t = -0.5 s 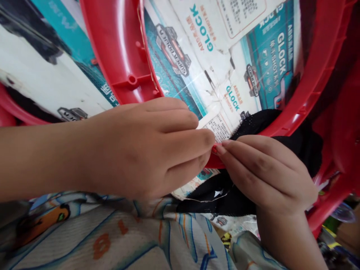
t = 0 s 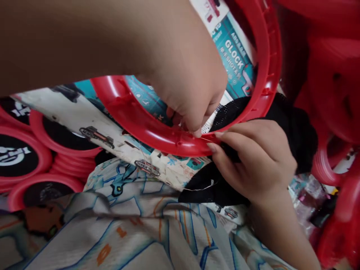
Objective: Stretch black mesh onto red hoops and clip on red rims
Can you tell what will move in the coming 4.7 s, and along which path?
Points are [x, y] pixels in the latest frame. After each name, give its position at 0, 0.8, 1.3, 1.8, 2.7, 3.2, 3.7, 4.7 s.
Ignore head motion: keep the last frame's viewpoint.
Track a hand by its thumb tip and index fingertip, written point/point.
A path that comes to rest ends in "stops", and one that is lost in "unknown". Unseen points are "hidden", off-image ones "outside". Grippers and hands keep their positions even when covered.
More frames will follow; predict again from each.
red plastic hoop: [188, 56] [196, 57] [189, 53] [186, 44] [185, 44] [182, 44] [184, 38] [178, 50]
thin white string: [207, 141] [206, 141] [209, 139] [227, 134] [218, 130] [217, 131] [212, 133] [211, 135]
right hand: [210, 140]/[214, 137] [218, 142]/[212, 147] [216, 138]/[216, 146] [237, 132]/[234, 138] [225, 128]/[224, 133] [229, 130]/[225, 135] [221, 135]/[215, 142] [223, 133]/[214, 138]

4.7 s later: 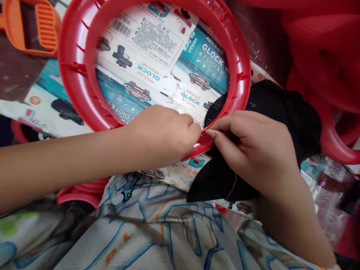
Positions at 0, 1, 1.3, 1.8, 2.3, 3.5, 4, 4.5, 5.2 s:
red plastic hoop: [157, 64] [161, 57] [160, 55] [156, 55] [155, 53] [153, 54] [152, 58] [153, 55] [161, 57]
thin white string: [205, 131] [201, 131] [201, 125] [202, 125] [206, 123] [202, 124] [202, 124] [201, 124] [201, 127]
left hand: [187, 132]/[178, 134] [180, 124]/[177, 129] [187, 126]/[178, 127] [190, 125]/[179, 128] [187, 125]/[175, 132] [189, 124]/[184, 126] [187, 123]/[184, 125] [188, 125]/[181, 126] [185, 126]/[175, 129]
right hand: [214, 127]/[208, 134] [207, 128]/[205, 138] [208, 123]/[205, 127] [207, 123]/[209, 134] [212, 124]/[209, 131] [205, 122]/[204, 129] [206, 125]/[204, 134] [210, 126]/[209, 135] [214, 127]/[217, 138]

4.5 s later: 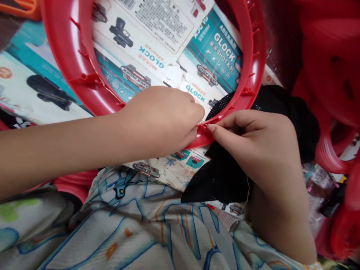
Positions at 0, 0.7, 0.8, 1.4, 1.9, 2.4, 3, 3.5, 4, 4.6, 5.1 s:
red plastic hoop: [160, 36] [170, 39] [170, 40] [168, 48] [163, 49] [167, 47] [154, 55] [162, 55] [160, 53] [156, 51] [162, 50]
thin white string: [205, 123] [204, 126] [209, 126] [209, 129] [205, 128] [210, 124] [202, 130] [192, 137] [198, 135] stops
left hand: [191, 122]/[183, 123] [187, 123]/[176, 125] [187, 123]/[174, 125] [185, 128]/[167, 132] [181, 151]/[161, 131] [194, 121]/[187, 129] [187, 128]/[175, 137] [173, 137]/[160, 139] [188, 132]/[177, 136] [184, 127]/[168, 135] [189, 134]/[181, 130]
right hand: [214, 126]/[213, 136] [219, 127]/[221, 140] [225, 126]/[221, 134] [222, 123]/[220, 129] [210, 128]/[202, 127] [212, 127]/[206, 130] [212, 130]/[208, 136] [210, 138]/[203, 146] [207, 136]/[204, 143] [208, 134]/[209, 147] [203, 137]/[201, 147]

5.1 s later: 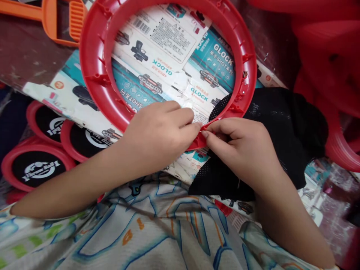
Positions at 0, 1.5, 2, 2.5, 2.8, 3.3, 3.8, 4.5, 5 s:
red plastic hoop: [171, 62] [179, 61] [179, 59] [178, 67] [176, 64] [174, 65] [173, 62] stops
thin white string: [203, 128] [206, 124] [206, 125] [204, 133] [204, 132] [214, 127] [205, 131] [205, 127] [207, 128]
left hand: [194, 128]/[187, 127] [197, 123]/[187, 128] [194, 122]/[186, 125] [184, 130]/[171, 135] [197, 136]/[180, 132] [193, 129]/[186, 134] [188, 139]/[164, 129] [190, 126]/[176, 135] [190, 127]/[177, 134]
right hand: [208, 132]/[206, 142] [216, 122]/[210, 130] [217, 126]/[214, 135] [221, 129]/[217, 139] [217, 131]/[214, 141] [232, 125]/[225, 129] [214, 133]/[211, 142] [219, 123]/[212, 128] [220, 128]/[215, 129]

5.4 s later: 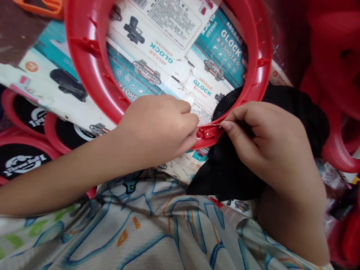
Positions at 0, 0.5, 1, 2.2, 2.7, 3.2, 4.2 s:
red plastic hoop: [171, 43] [174, 50] [178, 54] [188, 50] [187, 53] [183, 44] [171, 50]
thin white string: [210, 124] [209, 125] [210, 123] [207, 127] [188, 135] [197, 131] [202, 130]
left hand: [192, 124]/[176, 130] [192, 121]/[183, 124] [194, 122]/[184, 123] [192, 126]/[186, 134] [169, 130]/[159, 142] unknown
right hand: [226, 121]/[220, 126] [223, 120]/[220, 126] [226, 115]/[223, 118] [224, 121]/[216, 125] [210, 127]/[203, 141] [207, 133]/[205, 145] [204, 131]/[205, 139]

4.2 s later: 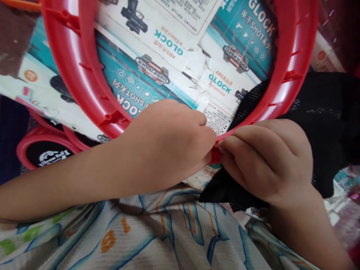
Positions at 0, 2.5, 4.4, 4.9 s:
red plastic hoop: [181, 41] [179, 36] hidden [249, 188]
thin white string: [218, 140] [225, 137] hidden hidden
left hand: [206, 135]/[185, 149] [157, 150]/[160, 132] unknown
right hand: [220, 141]/[221, 148] [216, 146]/[215, 155] unknown

